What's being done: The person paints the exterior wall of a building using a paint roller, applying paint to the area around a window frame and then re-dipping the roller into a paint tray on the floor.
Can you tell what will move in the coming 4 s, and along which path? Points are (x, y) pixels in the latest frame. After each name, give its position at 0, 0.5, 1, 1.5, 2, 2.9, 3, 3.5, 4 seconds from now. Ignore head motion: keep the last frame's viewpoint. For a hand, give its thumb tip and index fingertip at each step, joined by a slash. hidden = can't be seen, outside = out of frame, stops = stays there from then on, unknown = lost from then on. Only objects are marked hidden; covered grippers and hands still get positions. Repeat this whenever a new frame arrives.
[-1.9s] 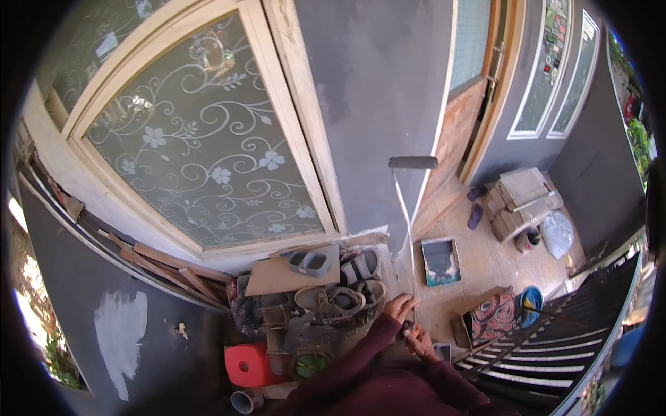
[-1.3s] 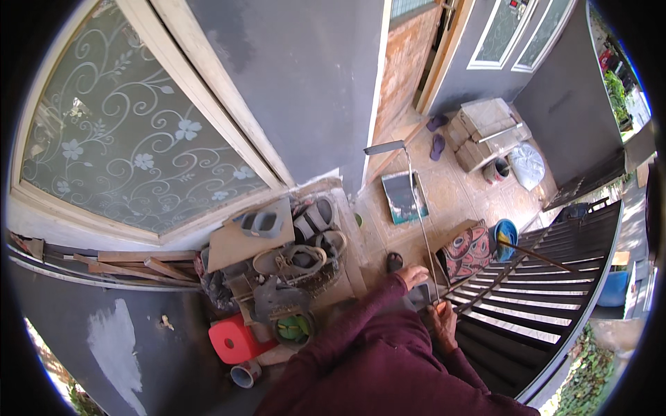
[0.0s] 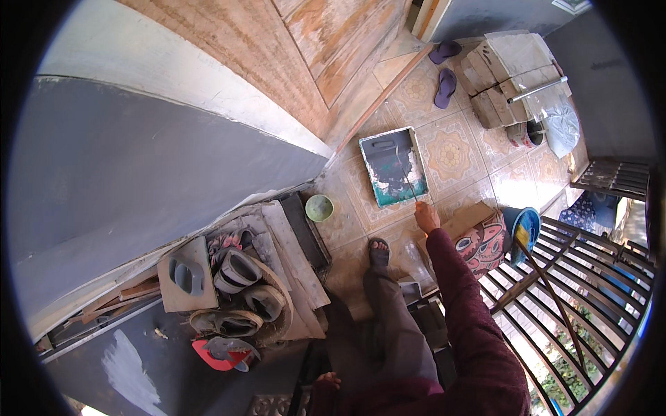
long paint roller with orange handle: (406, 175) (408, 182) (409, 191) (413, 191) (431, 239) (140, 295) (117, 291) (166, 269) (232, 253)
left hand: (328, 372)/(333, 374) (325, 370)/(331, 372) (325, 369)/(331, 370) (325, 366)/(330, 367) (346, 356)/(353, 350) (255, 387)/(265, 368) (244, 392)/(254, 372) (262, 363)/(271, 345) (294, 339)/(304, 322)
right hand: (418, 207)/(417, 204) (423, 218)/(422, 215) (424, 228)/(423, 228) (421, 226)/(420, 226) (441, 343)/(436, 342) (319, 393)/(312, 381) (314, 391)/(309, 379) (320, 378)/(317, 367) (335, 367)/(338, 361)

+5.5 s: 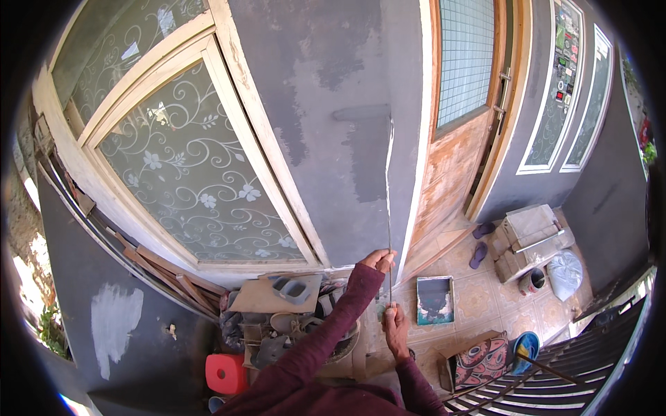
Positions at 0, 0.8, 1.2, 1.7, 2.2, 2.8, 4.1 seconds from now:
long paint roller with orange handle: (387, 182) (391, 129) (393, 206) (391, 257) (389, 273) (392, 269) (392, 266)
left hand: (390, 257)/(393, 254) (394, 210)/(399, 204) (394, 274)/(398, 272) (394, 308)/(396, 309) (393, 319)/(395, 323) (397, 316)/(398, 319) (399, 314)/(400, 317)
right hand: (391, 308)/(385, 314) (395, 278)/(389, 284) (394, 325)/(390, 329) (395, 354)/(392, 362) (395, 362)/(393, 371) (401, 356)/(398, 366) (403, 354)/(399, 363)

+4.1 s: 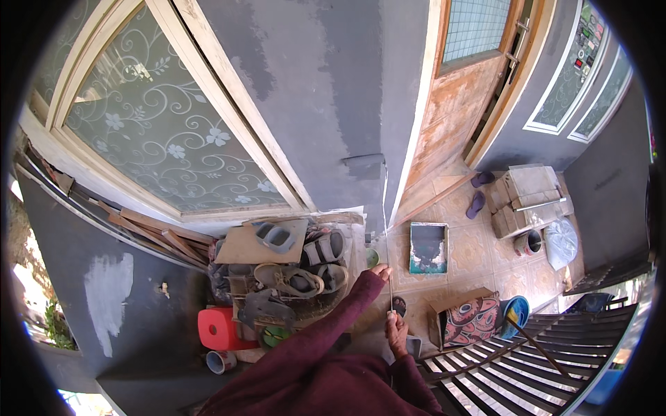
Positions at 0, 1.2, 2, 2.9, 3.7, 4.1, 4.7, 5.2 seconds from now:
long paint roller with orange handle: (384, 214) (394, 141) (399, 12) (352, 33) (349, 18) (358, 96) (363, 144) (355, 191)
left hand: (390, 270)/(391, 273) (395, 223)/(398, 221) (403, 125)/(411, 119) (359, 154)/(369, 141) (349, 135)/(357, 121) (357, 200)/(362, 186) (361, 232)/(365, 224) (345, 268)/(355, 260)
right hand: (393, 314)/(388, 323) (395, 276)/(389, 278) (400, 221)/(389, 228) (366, 244)/(358, 248) (352, 226)/(347, 229) (359, 260)/(354, 267) (363, 283)/(359, 289) (359, 310)/(357, 316)

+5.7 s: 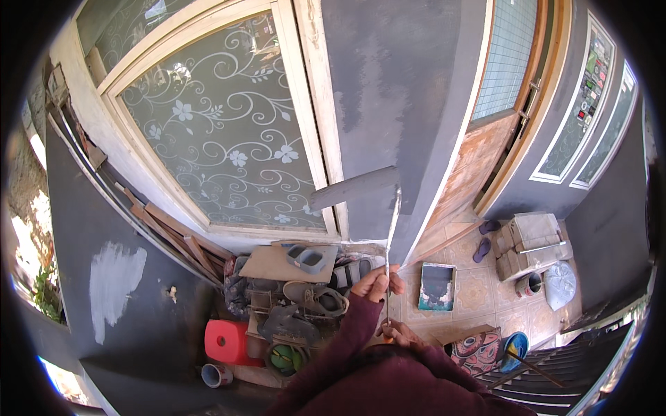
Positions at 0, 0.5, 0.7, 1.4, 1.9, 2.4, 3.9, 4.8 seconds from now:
long paint roller with orange handle: (390, 239) (390, 256) (398, 259) (400, 265) (400, 264) (400, 263) (397, 263) (381, 258)
left hand: (385, 276)/(396, 270) (385, 286)/(394, 285) (391, 289)/(400, 287) (395, 289)/(403, 287) (393, 289)/(402, 286) (393, 287)/(401, 283) (389, 291)/(397, 287) (377, 288)/(385, 285)
right hand: (387, 332)/(382, 332) (436, 266)/(447, 264) (416, 244)/(437, 244) (403, 230)/(423, 232) (400, 228)/(418, 230) (401, 225)/(416, 229) (409, 222)/(418, 213) (445, 228)/(428, 233)

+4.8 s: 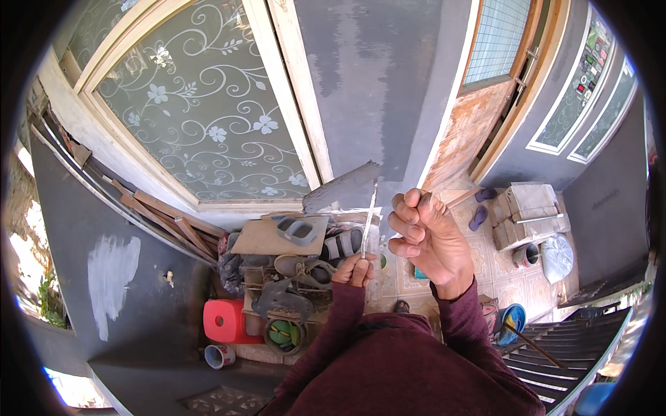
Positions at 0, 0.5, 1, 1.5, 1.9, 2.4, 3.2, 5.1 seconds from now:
long paint roller with orange handle: (367, 229) (380, 236) (386, 244) (385, 246) (386, 248) (385, 250) (389, 245) (350, 249)
left hand: (363, 261)/(372, 258) (372, 269)/(380, 267) (375, 276)/(383, 272) (375, 277)/(384, 275) (377, 277)/(385, 275) (378, 279)/(385, 274) (382, 277)/(388, 274) (341, 271)/(347, 273)
right hand: (431, 198)/(412, 204) (450, 213)/(436, 230) (458, 223)/(453, 230) (445, 225)/(449, 227) (429, 232)/(434, 217) (428, 230)/(428, 217) (472, 253)/(440, 225) (367, 284)/(362, 279)

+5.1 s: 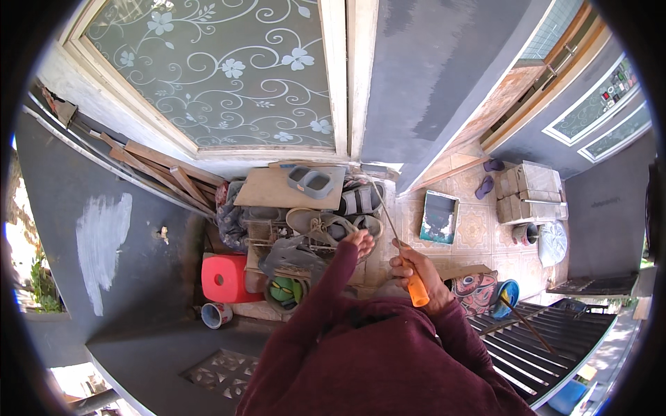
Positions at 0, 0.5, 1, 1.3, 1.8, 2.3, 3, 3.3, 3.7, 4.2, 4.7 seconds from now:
long paint roller with orange handle: (386, 210) (377, 204) (375, 204) (373, 200) (369, 198) (368, 195) (367, 194) (368, 195) (369, 192) (376, 190) (370, 192)
left hand: (361, 230)/(366, 231) (309, 286)/(313, 286) (302, 294)/(304, 294) stops
right hand: (403, 251)/(396, 244) (386, 234)/(384, 238) (382, 229)/(382, 234) (381, 223)/(382, 229) (378, 227)/(379, 229) (373, 226)/(375, 228) (373, 228)/(373, 229) (376, 237)/(377, 238) (377, 228)/(376, 229) (390, 243)/(384, 228) (378, 232)/(377, 232)

